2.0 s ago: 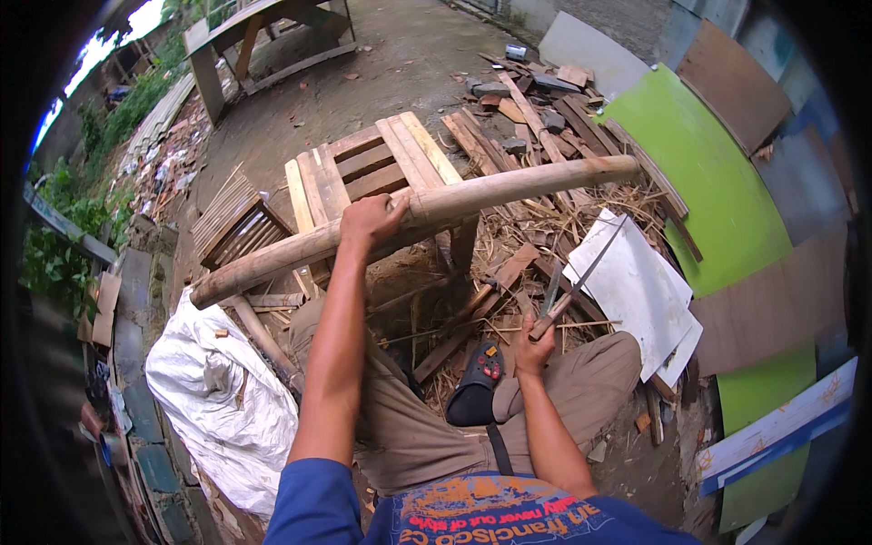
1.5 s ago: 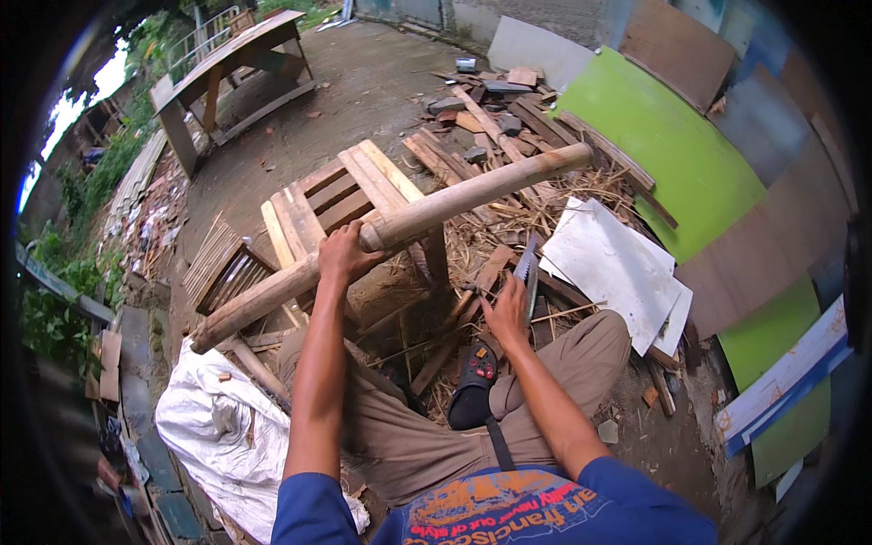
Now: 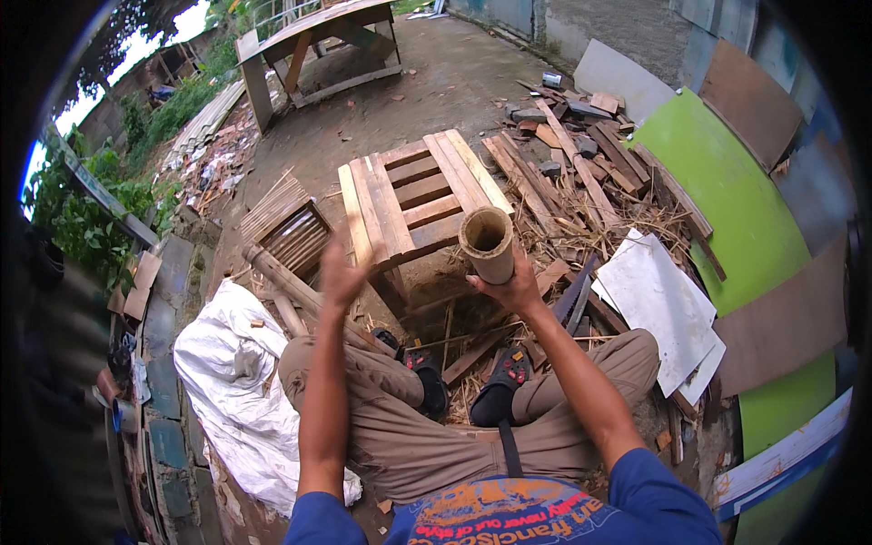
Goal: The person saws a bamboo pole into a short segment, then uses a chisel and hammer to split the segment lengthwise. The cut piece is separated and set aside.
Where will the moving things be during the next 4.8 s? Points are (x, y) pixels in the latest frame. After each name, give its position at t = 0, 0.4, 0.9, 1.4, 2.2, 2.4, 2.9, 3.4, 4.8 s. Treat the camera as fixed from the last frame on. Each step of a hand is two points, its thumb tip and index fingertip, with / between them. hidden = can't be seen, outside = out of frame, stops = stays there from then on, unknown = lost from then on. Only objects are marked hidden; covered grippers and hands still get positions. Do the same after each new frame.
bamboo segment with open end: (490, 248) (510, 318) (422, 261) (441, 265) (413, 282) (394, 286) (388, 291) (411, 261) (520, 254)
machete with wooden handle: (579, 308) (579, 308) (579, 308) (579, 308) (579, 308) (579, 308) (579, 308) (567, 317) (599, 318)
left hand: (384, 250)/(349, 216) (518, 339)/(522, 283) (393, 219)/(389, 192) (300, 210)/(321, 203) (307, 208)/(343, 201) (316, 225)/(346, 217) (319, 250)/(347, 237) (357, 224)/(374, 207) (542, 213)/(528, 188)
right hand: (478, 280)/(495, 248) (483, 313)/(491, 281) (513, 332)/(540, 310) (566, 296)/(546, 296) (534, 325)/(536, 342) (515, 335)/(519, 350) (546, 356)/(568, 361) (537, 359)/(563, 367) (570, 339)/(567, 347)

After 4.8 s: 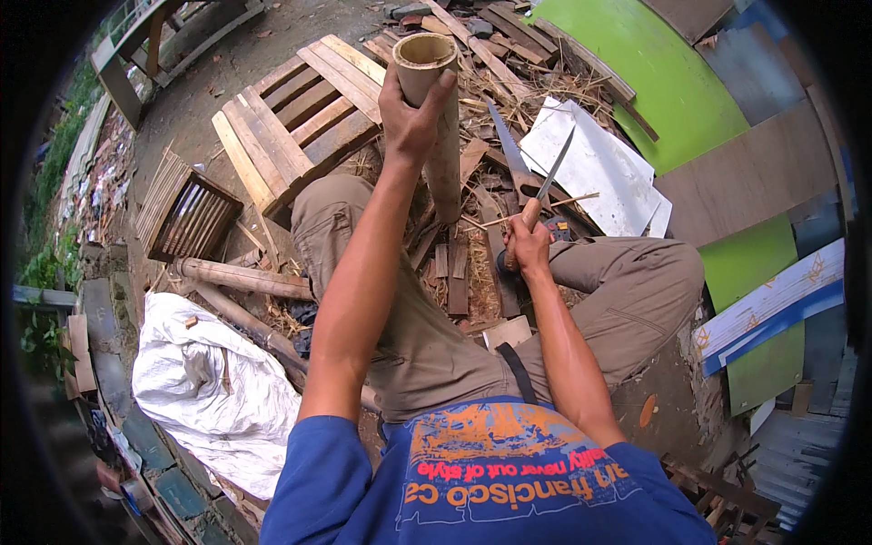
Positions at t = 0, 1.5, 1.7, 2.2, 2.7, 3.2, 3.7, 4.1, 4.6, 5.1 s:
bamboo segment with open end: (436, 129) (403, 158) (411, 153) (407, 165) (421, 155) (455, 154) (468, 160) (470, 164) (488, 169) (491, 171)
machete with wooden handle: (546, 184) (489, 209) (488, 208) (491, 214) (486, 209) (500, 205) (519, 183) (541, 129) (534, 69) (628, 63)
left hand: (453, 75)/(428, 56) (387, 142)/(364, 120) (398, 146)/(371, 117) (396, 154)/(367, 124) (422, 152)/(389, 119) (464, 154)/(432, 118) (464, 132)/(436, 115) (488, 153)/(458, 125) (451, 149)/(489, 140) (441, 135)/(489, 132)
right hand: (511, 217)/(510, 226) (468, 274)/(489, 265) (469, 274)/(489, 265) (472, 269)/(491, 263) (467, 267)/(487, 262) (489, 255)/(505, 256) (504, 230)/(516, 236) (522, 202)/(526, 202) (532, 207)/(543, 186) (562, 200)/(583, 165)

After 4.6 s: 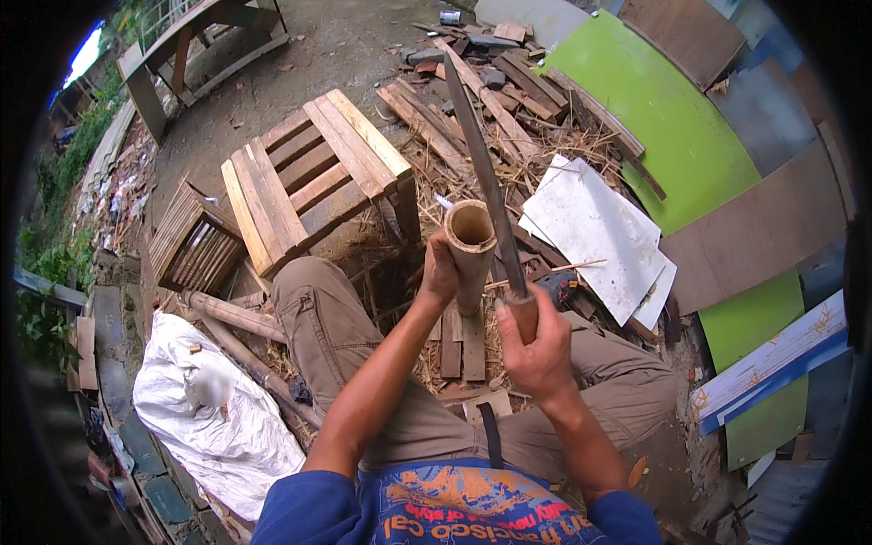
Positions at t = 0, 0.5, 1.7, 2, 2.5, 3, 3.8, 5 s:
bamboo segment with open end: (470, 256) (477, 254) (509, 242) (495, 247) (492, 251) (503, 254) (512, 248) (508, 258)
machete with wooden handle: (490, 191) (586, 184) (520, 201) (586, 231) (576, 208) (572, 204) (551, 200) (530, 207)
left hand: (431, 240)/(477, 222) (428, 217)/(479, 211) (466, 216)/(510, 222) (461, 213)/(491, 219) (516, 251)/(492, 216) (539, 268)/(502, 212) (536, 269)/(514, 221) (482, 203)/(520, 213)
right hand: (501, 309)/(518, 284) (522, 316)/(551, 277) (539, 293)/(551, 294) (520, 311)/(529, 318) (525, 282)/(528, 286) (527, 316)/(534, 308) (516, 308)/(522, 309) (514, 311)/(517, 311)

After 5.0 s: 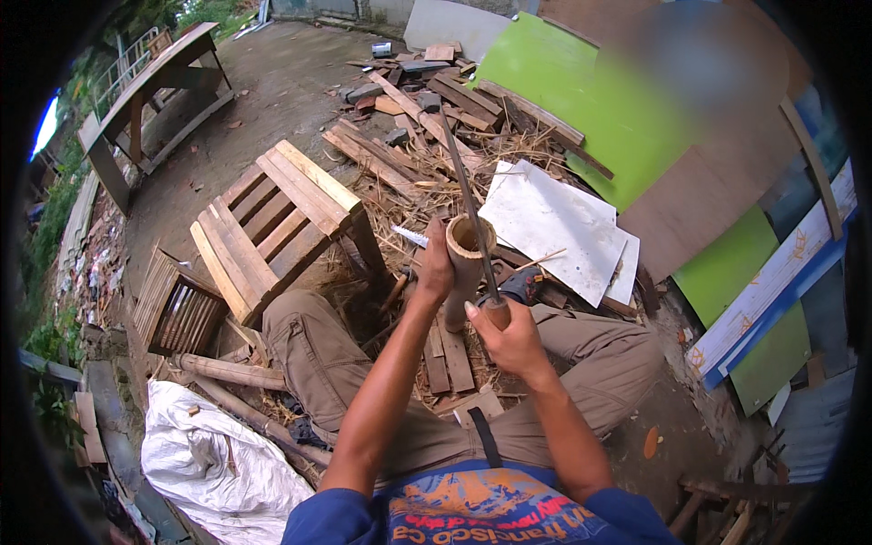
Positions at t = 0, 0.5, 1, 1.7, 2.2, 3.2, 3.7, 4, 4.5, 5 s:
bamboo segment with open end: (465, 266) (486, 248) (471, 274) (473, 273) (451, 267) (465, 255) (449, 278) (449, 284) (453, 299) (434, 274)
machete with wooden handle: (471, 214) (500, 212) (476, 227) (479, 240) (456, 229) (494, 217) (460, 249) (463, 260) (468, 276) (437, 242)
left hand: (430, 220)/(468, 223) (447, 217)/(488, 227) (432, 233)/(470, 235) (444, 242)/(473, 246) (362, 180)/(379, 173) (426, 138)/(410, 171) (407, 189)/(401, 214) (418, 194)/(408, 214) (426, 201)/(411, 233) (374, 221)/(378, 216)
right hand: (476, 309)/(480, 310) (518, 285)/(526, 284) (492, 324)/(502, 328) (514, 327)/(536, 339) (468, 283)/(484, 298) (548, 280)/(572, 272) (504, 289)/(524, 282) (507, 313)/(524, 310) (524, 333)/(543, 330) (461, 308)/(461, 308)

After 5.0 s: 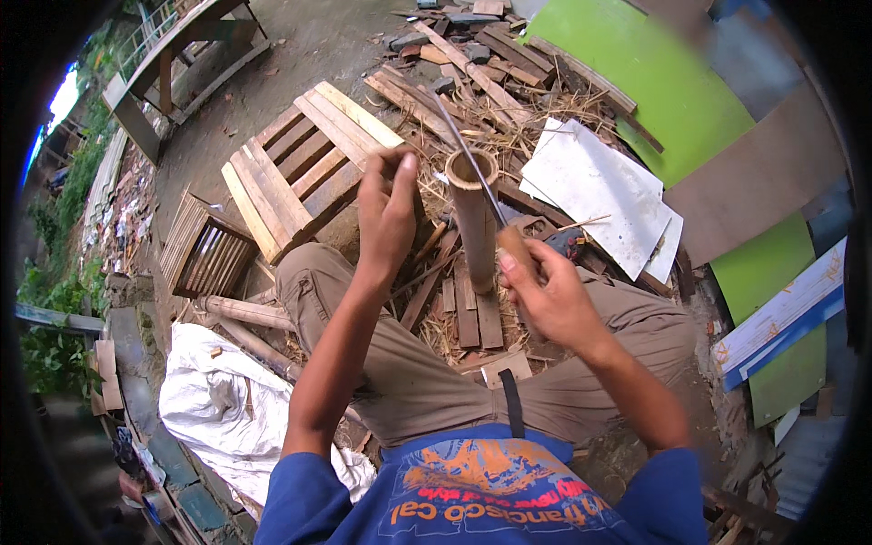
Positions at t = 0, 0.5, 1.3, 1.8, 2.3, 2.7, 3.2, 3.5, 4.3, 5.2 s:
bamboo segment with open end: (476, 218) (436, 196) (392, 211) (429, 194) (442, 201) (448, 206) (451, 208) (455, 207) (452, 215) (451, 215)
machete with wooden handle: (481, 184) (413, 151) (363, 175) (411, 151) (432, 156) (438, 164) (440, 169) (447, 171) (442, 184) (444, 185)
claw hammer with wooden handle: hidden hidden (446, 237) (538, 185) (552, 246) (521, 151) (518, 143) (525, 142) (535, 146) (536, 168)
left hand: (413, 156)/(417, 153) (387, 229)/(385, 199) (330, 253)/(326, 238) (377, 224)/(364, 209) (394, 232)/(364, 235) (402, 235)/(374, 235) (399, 239)/(381, 236) (401, 241)/(386, 239) (403, 248)/(379, 243) (387, 251)/(380, 246)
right hand: (503, 258)/(501, 258) (505, 240)/(503, 238) (449, 214)/(465, 217) (577, 161)/(575, 162) (539, 223)/(528, 226) (528, 158)/(521, 181) (530, 151)/(537, 179) (531, 154)/(541, 183) (546, 187)/(551, 194) (546, 190)/(553, 200)

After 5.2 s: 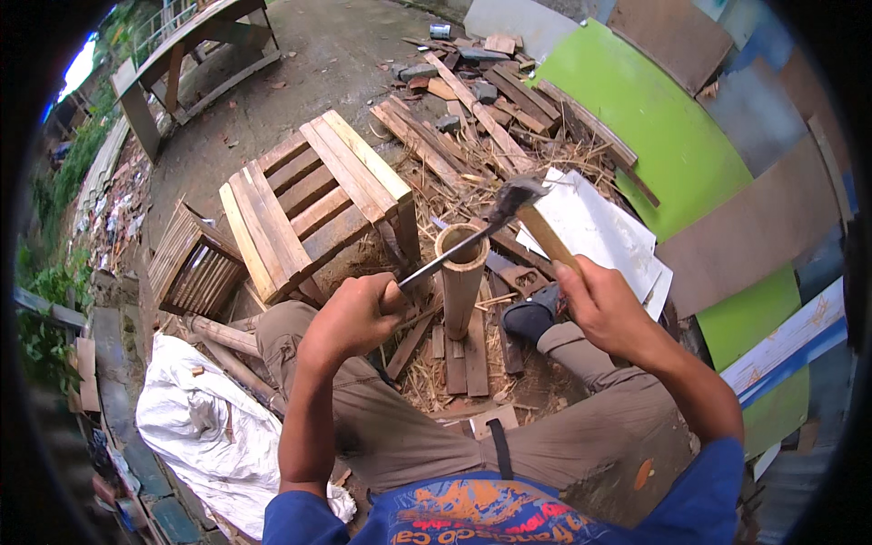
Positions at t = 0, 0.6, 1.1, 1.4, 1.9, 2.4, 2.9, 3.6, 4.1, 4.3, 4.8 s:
bamboo segment with open end: (461, 281) (459, 277) (467, 282) (469, 288) (466, 290) (471, 289) (463, 285) (424, 266) (401, 276) (397, 276) (409, 265)
hand saw with wooden handle: (503, 266) (503, 266) (503, 266) (503, 266) (503, 266) (503, 266) (503, 266) (503, 266) (503, 266) (503, 266) (519, 238)
machete with wooden handle: (456, 249) (455, 239) (473, 247) (477, 256) (462, 262) (476, 263) (463, 257) (396, 222) (358, 230) (355, 228) (374, 222)
claw hammer with wooden handle: (548, 238) (551, 245) (582, 197) (554, 235) (530, 263) (574, 252) (601, 221) (504, 327) (496, 298) (482, 302) (482, 302)
left hand: (394, 310)/(386, 305) (396, 308)/(386, 301) (403, 308)/(396, 304) (410, 317)/(399, 311) (413, 320)/(398, 309) (409, 319)/(398, 312) (398, 310)/(389, 309) (359, 291)/(340, 287) (325, 301)/(310, 300) (320, 302)/(308, 300) (338, 286)/(320, 280)
right hand: (560, 271)/(563, 277) (559, 271)/(566, 282) (577, 254)/(574, 265) (565, 282)/(559, 277) (553, 299)/(560, 304) (588, 278)/(585, 291) (589, 273)/(586, 292) (502, 338)/(510, 343) (495, 316)/(504, 310) (520, 296)/(531, 293) (524, 280)/(530, 286)

